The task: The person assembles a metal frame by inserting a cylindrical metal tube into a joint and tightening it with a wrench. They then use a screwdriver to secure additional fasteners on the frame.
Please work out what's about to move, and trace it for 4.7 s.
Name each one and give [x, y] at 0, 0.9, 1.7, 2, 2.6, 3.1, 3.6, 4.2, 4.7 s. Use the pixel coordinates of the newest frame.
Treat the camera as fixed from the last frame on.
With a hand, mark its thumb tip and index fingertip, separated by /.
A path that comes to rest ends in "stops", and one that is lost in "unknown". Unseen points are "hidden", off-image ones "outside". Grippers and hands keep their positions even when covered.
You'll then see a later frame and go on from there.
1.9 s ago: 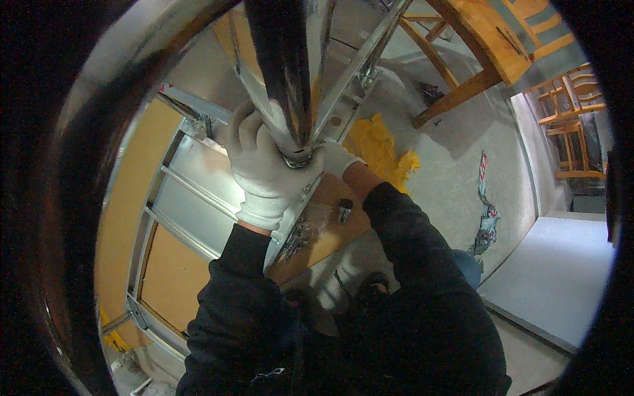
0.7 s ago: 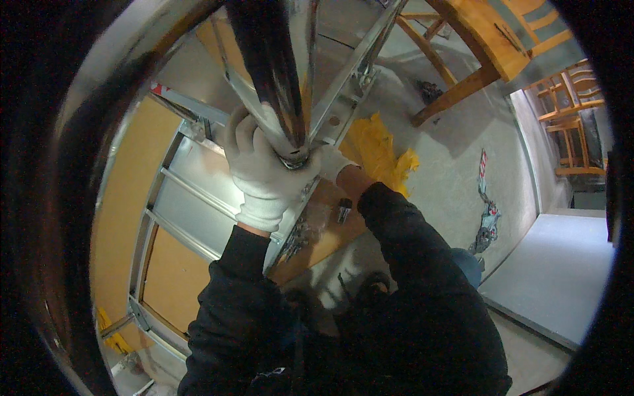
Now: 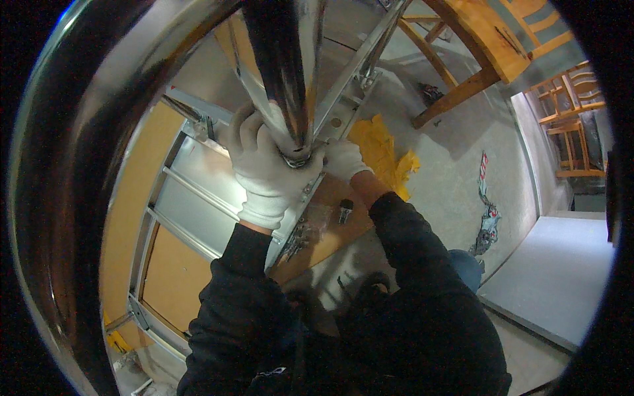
right hand: [324, 161]/[327, 153] [318, 166]/[321, 169] [334, 154]/[335, 148] [325, 159]/[327, 155] [320, 161]/[322, 159] [319, 156]/[321, 155] [324, 158]/[324, 157] [316, 165]/[321, 165] [323, 160]/[328, 156]

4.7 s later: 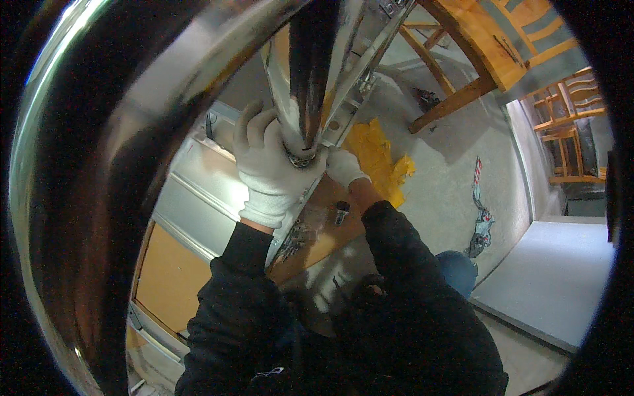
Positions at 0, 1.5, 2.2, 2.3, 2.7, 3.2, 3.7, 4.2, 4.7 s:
right hand: [320, 162]/[325, 159] [318, 167]/[319, 165] [313, 166]/[315, 168] [315, 160]/[318, 166] [319, 163]/[323, 163] [319, 163]/[324, 161] [324, 163]/[326, 163] [319, 162]/[318, 162] [320, 161]/[318, 161]

